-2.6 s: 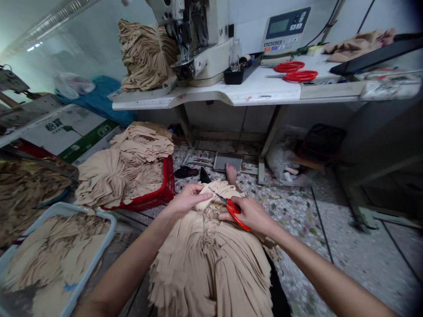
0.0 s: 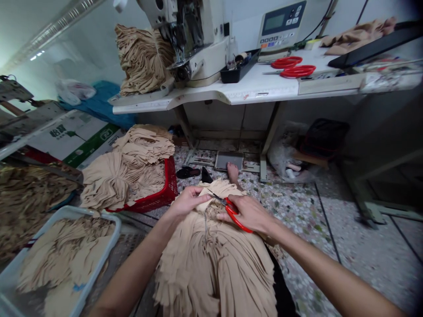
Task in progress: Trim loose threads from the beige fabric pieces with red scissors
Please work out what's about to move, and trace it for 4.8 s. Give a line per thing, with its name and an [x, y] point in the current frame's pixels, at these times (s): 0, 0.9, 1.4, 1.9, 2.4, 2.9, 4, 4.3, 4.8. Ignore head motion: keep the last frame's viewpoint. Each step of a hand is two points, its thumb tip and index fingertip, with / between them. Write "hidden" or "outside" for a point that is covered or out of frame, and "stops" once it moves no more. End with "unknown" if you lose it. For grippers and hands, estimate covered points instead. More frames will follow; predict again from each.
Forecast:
red-handled scissors: [231, 209] [227, 204] [252, 196] [256, 206] [237, 209] [233, 206] [228, 206] [243, 198] [235, 192]
left hand: [212, 198]/[214, 197] [213, 200]/[213, 201] [185, 205]/[185, 207] [210, 194]/[208, 193] [209, 187]/[210, 187] [216, 194]/[215, 193] [213, 202]/[212, 203] [184, 205]/[182, 209] [213, 190]/[215, 188]
right hand: [221, 213]/[234, 210] [217, 208]/[233, 209] [239, 201]/[251, 206] [242, 209]/[255, 215] [227, 211]/[240, 213] [224, 209]/[236, 208] [218, 210]/[234, 210] [231, 202]/[244, 206] [221, 191]/[228, 198]

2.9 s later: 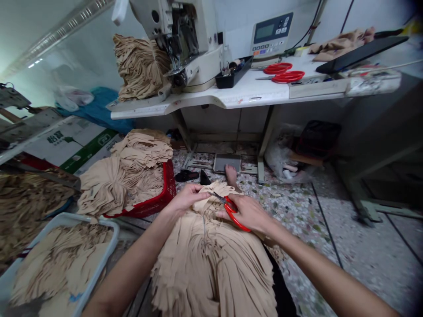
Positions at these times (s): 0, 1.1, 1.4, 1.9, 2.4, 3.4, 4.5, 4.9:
red-handled scissors: [231, 208] [226, 207] [240, 199] [232, 193] [226, 181] [227, 208] [221, 202] [244, 193]
left hand: [213, 196]/[213, 195] [211, 204]/[210, 205] [182, 208]/[180, 212] [210, 192]/[213, 191] [206, 196]/[207, 188] [206, 196]/[208, 194] [203, 199]/[203, 201] [182, 198]/[179, 202]
right hand: [222, 211]/[234, 209] [215, 212]/[231, 212] [228, 203]/[242, 208] [218, 193]/[225, 199] [210, 187]/[221, 187] [217, 212]/[229, 211] [211, 206]/[227, 206] [232, 199]/[244, 201]

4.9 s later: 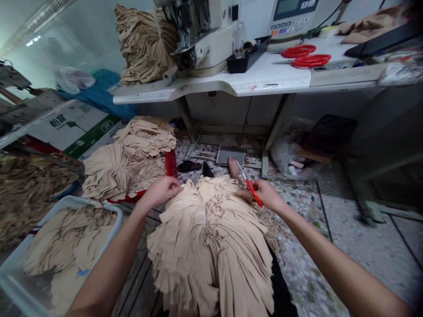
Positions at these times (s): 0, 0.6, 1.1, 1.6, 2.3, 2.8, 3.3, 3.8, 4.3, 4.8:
red-handled scissors: [251, 187] [250, 173] [250, 186] [244, 179] [247, 206] [241, 205] [241, 205] [235, 202] [253, 196] [252, 201]
left hand: [186, 189]/[183, 192] [210, 191]/[208, 189] [214, 198]/[219, 189] [220, 198]/[218, 190] [218, 192]/[216, 187] [220, 192]/[220, 193] [220, 193]/[221, 193] [222, 197]/[219, 198] [199, 190]/[194, 193] [211, 181]/[208, 179]
right hand: [238, 192]/[249, 195] [246, 173]/[250, 174] [234, 191]/[243, 194] [228, 180]/[236, 181] [238, 208]/[250, 208] [233, 208]/[245, 208] [232, 208]/[246, 209] [224, 205]/[241, 206] [241, 200]/[255, 204] [240, 204]/[252, 207]

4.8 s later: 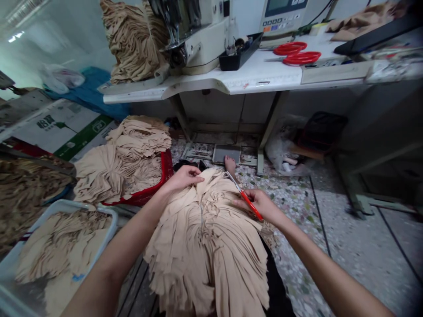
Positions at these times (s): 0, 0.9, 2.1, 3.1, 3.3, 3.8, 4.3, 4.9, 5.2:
red-handled scissors: [246, 199] [233, 199] [228, 195] [239, 189] [233, 189] [246, 200] [233, 201] [230, 201] [229, 203]
left hand: [205, 180]/[202, 179] [206, 182]/[205, 181] [210, 186]/[210, 186] [180, 203]/[179, 205] [198, 183]/[197, 180] [189, 189]/[191, 177] [203, 180]/[202, 180] [209, 190]/[210, 189] [210, 189]/[211, 187]
right hand: [233, 203]/[246, 205] [223, 203]/[236, 203] [219, 198]/[233, 201] [226, 194]/[241, 196] [221, 194]/[235, 196] [232, 205]/[246, 207] [222, 203]/[235, 203] [219, 203]/[233, 206] [218, 207]/[230, 205]

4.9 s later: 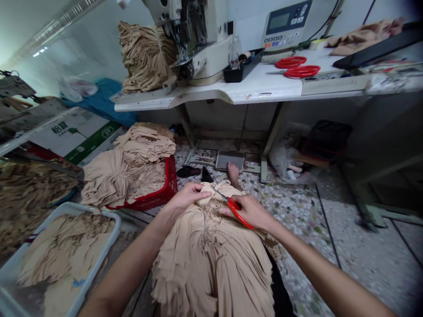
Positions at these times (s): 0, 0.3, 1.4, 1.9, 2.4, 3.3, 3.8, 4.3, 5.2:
red-handled scissors: [234, 207] [233, 209] [232, 207] [222, 204] [239, 193] [243, 205] [234, 203] [227, 200] [232, 203]
left hand: [214, 195]/[214, 194] [214, 195]/[215, 193] [204, 200]/[202, 202] [204, 191]/[204, 190] [187, 206]/[184, 208] [201, 188]/[198, 188] [208, 187]/[208, 185] [212, 186]/[210, 188] [212, 190]/[211, 191]
right hand: [223, 209]/[237, 212] [222, 213]/[233, 212] [221, 211]/[239, 213] [210, 206]/[223, 209] [226, 197]/[239, 201] [232, 209]/[245, 211] [225, 206]/[237, 205] [217, 202]/[229, 201] [223, 206]/[235, 207]

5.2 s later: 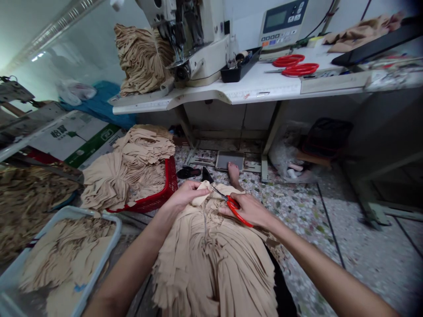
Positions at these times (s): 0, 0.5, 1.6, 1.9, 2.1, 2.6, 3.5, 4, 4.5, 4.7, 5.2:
red-handled scissors: [232, 205] [231, 199] [236, 204] [228, 204] [227, 204] [226, 204] [236, 192] [226, 194] [236, 203] [234, 201] hidden
left hand: [211, 192]/[211, 193] [215, 200]/[215, 199] [211, 195]/[211, 196] [212, 195]/[212, 196] [211, 192]/[212, 193] [209, 193]/[210, 193] [192, 213]/[190, 215] [211, 191]/[205, 188] [193, 195]/[188, 200] [194, 190]/[190, 190] [194, 197]/[194, 194]
right hand: [223, 208]/[235, 209] [220, 198]/[232, 206] [223, 209]/[240, 210] [218, 208]/[230, 213] [215, 204]/[226, 212] [214, 206]/[226, 214] [221, 193]/[230, 198] [213, 189]/[217, 194] [223, 199]/[229, 206] [221, 198]/[228, 204] unknown

